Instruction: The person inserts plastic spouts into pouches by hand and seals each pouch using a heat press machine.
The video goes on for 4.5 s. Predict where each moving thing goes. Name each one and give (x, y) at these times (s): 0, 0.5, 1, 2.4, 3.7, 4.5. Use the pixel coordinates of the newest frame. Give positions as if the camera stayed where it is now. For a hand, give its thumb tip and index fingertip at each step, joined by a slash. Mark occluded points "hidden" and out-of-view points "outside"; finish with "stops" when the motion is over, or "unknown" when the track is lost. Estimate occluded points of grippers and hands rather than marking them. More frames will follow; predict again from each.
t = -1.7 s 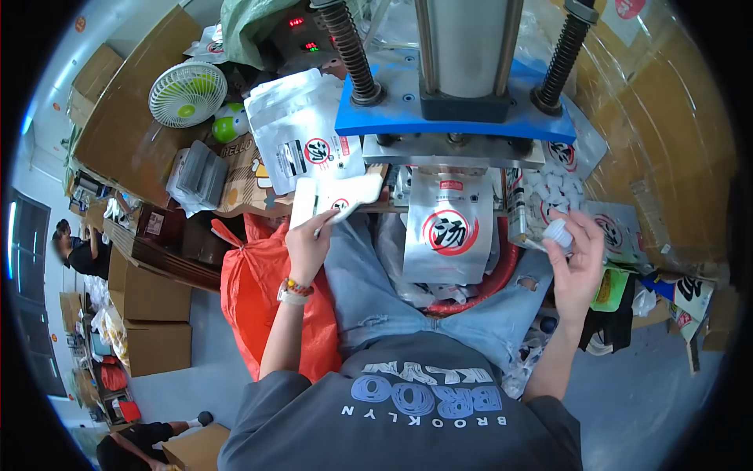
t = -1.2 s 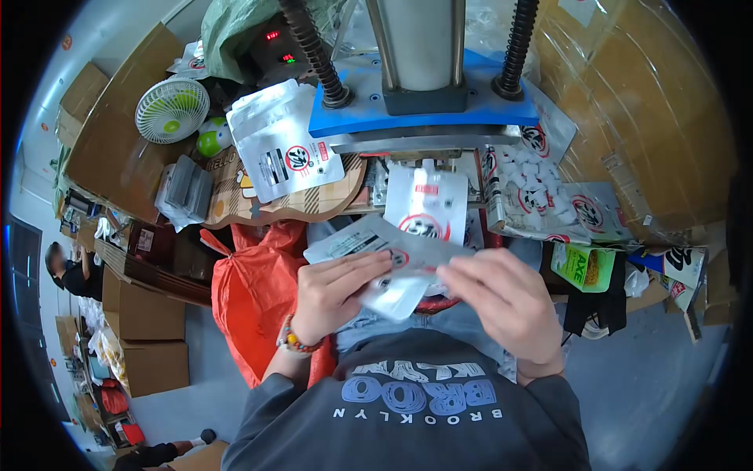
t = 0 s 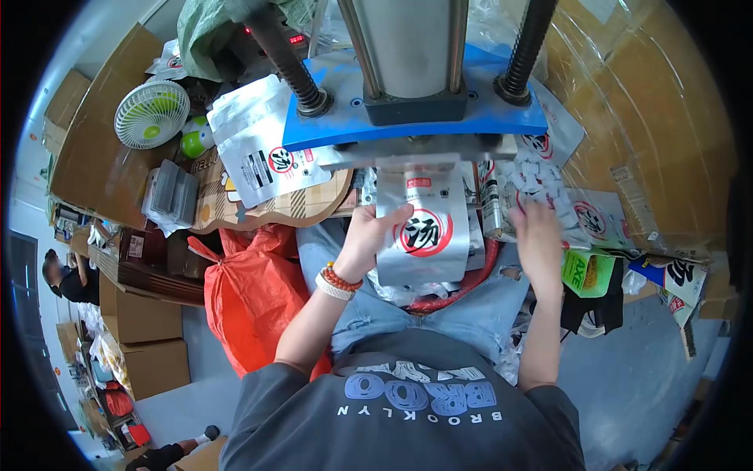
silver pouch with red logo: (274, 155) (308, 212) (382, 276) (421, 234) hidden hidden
silver pouch with red logo: hidden (270, 157) (270, 157) (319, 237) (371, 281) (412, 234)
white plastic spout: (416, 165) (417, 173) (419, 188) hidden hidden hidden
white plastic spout: hidden (517, 249) (442, 316) hidden hidden hidden
left hand: (406, 209)/(411, 209) (308, 237)/(314, 221) (360, 304)/(374, 288) (321, 263)/(332, 250) (363, 302)/(378, 292) (360, 187)/(334, 170)
right hand: (524, 216)/(531, 201) (503, 266)/(517, 239) (436, 338)/(436, 330) (511, 233)/(513, 215) (435, 325)/(435, 317) (507, 223)/(514, 211)

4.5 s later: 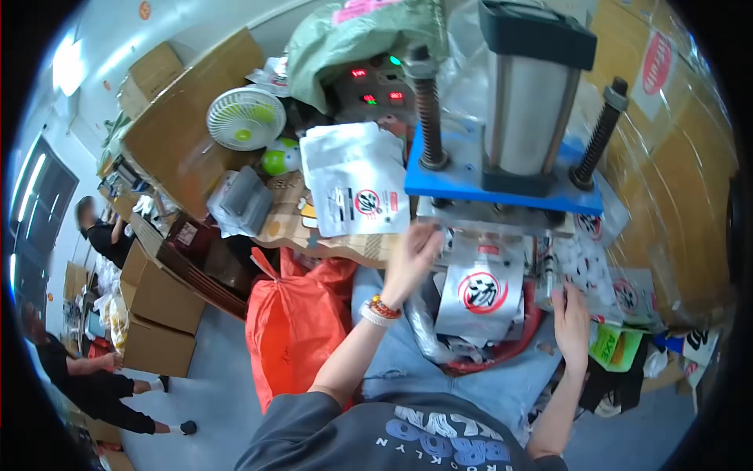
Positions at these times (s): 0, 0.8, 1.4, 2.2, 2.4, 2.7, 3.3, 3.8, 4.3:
silver pouch with red logo: (359, 193) (453, 341) (483, 292) (483, 292) hidden hidden hidden hidden hidden
silver pouch with red logo: hidden (377, 202) (377, 202) (472, 345) (486, 306) (491, 288) (494, 291) hidden hidden
silver pouch with red logo: hidden hidden hidden (396, 214) (396, 214) (396, 214) (409, 268) (481, 306) (482, 289)
white plastic spout: hidden hidden hidden hidden hidden hidden (527, 322) (493, 244) hidden
left hand: (441, 242)/(419, 223) (447, 354)/(457, 343) (428, 235)/(407, 213) (448, 355)/(456, 345) (474, 294)/(476, 294) (470, 263)/(465, 261) (377, 292)/(391, 276) (468, 293)/(468, 298) (411, 242)/(386, 207)
right hand: (557, 293)/(564, 284) (473, 379)/(489, 348) (547, 303)/(554, 290) (476, 377)/(490, 341) (547, 310)/(574, 276) (551, 286)/(560, 277) (508, 338)/(527, 317) (552, 304)/(577, 273) (570, 283)/(576, 271)

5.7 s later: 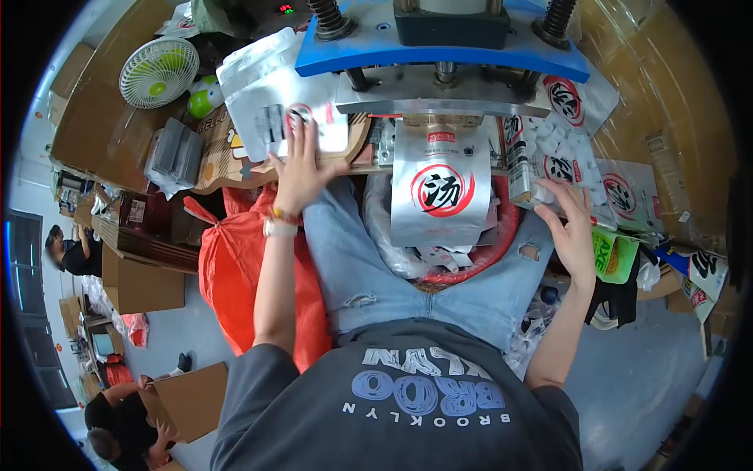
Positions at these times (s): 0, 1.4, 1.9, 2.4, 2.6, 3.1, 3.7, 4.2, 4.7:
silver pouch with red logo: (288, 118) (445, 183) (445, 183) hidden hidden hidden hidden hidden hidden
silver pouch with red logo: hidden (295, 118) (387, 247) (442, 184) (445, 186) (445, 186) hidden hidden hidden
silver pouch with red logo: hidden hidden (287, 105) (287, 105) (287, 105) (336, 174) (442, 191) stops
silver pouch with red logo: hidden hidden hidden hidden hidden (288, 103) (288, 103) (304, 127) (402, 218)
white plastic spout: hidden hidden hidden hidden hidden (511, 209) (442, 113) hidden hidden
left hand: (338, 159)/(311, 125) (339, 160)/(317, 130) (368, 273)/(377, 255) (428, 155)/(433, 154) (401, 144)/(393, 136) (316, 206)/(326, 183) (425, 167)/(430, 176) (337, 172)/(322, 136) (375, 247)/(394, 233)
right hand: (547, 203)/(547, 182) (563, 205)/(565, 184) (438, 318)/(422, 306) (576, 180)/(588, 167) (548, 201)/(550, 189) (502, 224)/(518, 199) (595, 184)/(611, 157) (548, 181)/(546, 162) (437, 293)/(459, 254)

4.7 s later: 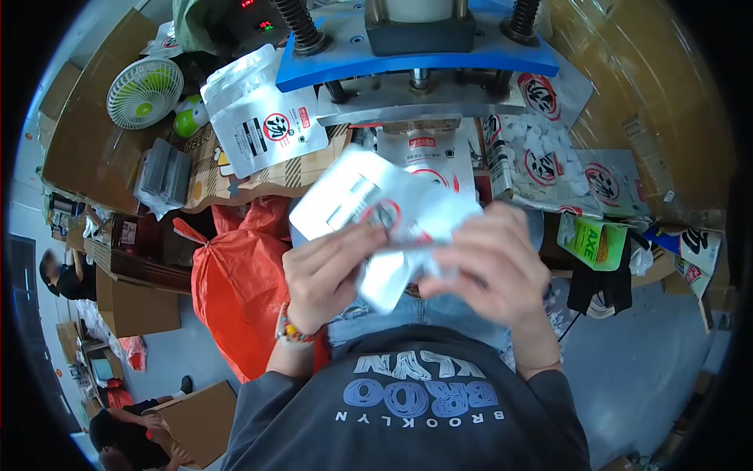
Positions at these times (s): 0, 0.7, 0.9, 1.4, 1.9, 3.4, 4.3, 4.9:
silver pouch with red logo: (384, 221) (424, 191) (424, 191) (424, 191) (424, 191) hidden hidden hidden
silver pouch with red logo: (268, 121) (268, 121) (279, 135) (371, 214) (433, 244) hidden hidden hidden
silver pouch with red logo: hidden hidden hidden (277, 117) (277, 117) (425, 217) (420, 172) hidden
silver pouch with red logo: hidden hidden hidden hidden hidden (268, 113) (311, 177) (422, 190)
white plastic spout: hidden hidden hidden hidden hidden hidden (487, 182) (417, 118)
left hand: (361, 252)/(378, 237) (380, 151)/(375, 151) (324, 173)/(300, 143) (343, 247)/(363, 230) (402, 266)/(417, 247) (405, 203)/(411, 205) (305, 211)/(316, 186) (411, 173)/(416, 172)
right hand: (423, 291)/(441, 251) (506, 186)/(515, 178) (522, 200)/(526, 181) (429, 277)/(419, 257) (466, 280)/(466, 245) (487, 199)/(506, 148) (481, 207)/(497, 172) (545, 164)/(554, 135)

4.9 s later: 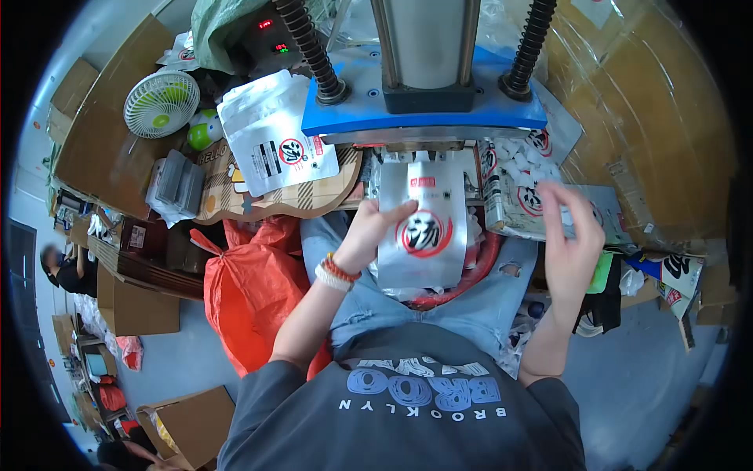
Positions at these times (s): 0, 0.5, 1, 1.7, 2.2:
silver pouch with red logo: (282, 144) (309, 177) (373, 291) (422, 231) (425, 219)
white plastic spout: hidden (542, 197) (416, 340) (419, 164) hidden
left hand: (414, 206)/(419, 204) (329, 208)/(319, 179) (371, 302)/(380, 284) (413, 216)/(419, 216) (329, 197)/(304, 162)
right hand: (529, 206)/(539, 181) (534, 199)/(540, 186) (414, 341)/(415, 310) (507, 220)/(522, 188) (523, 227)/(522, 212)

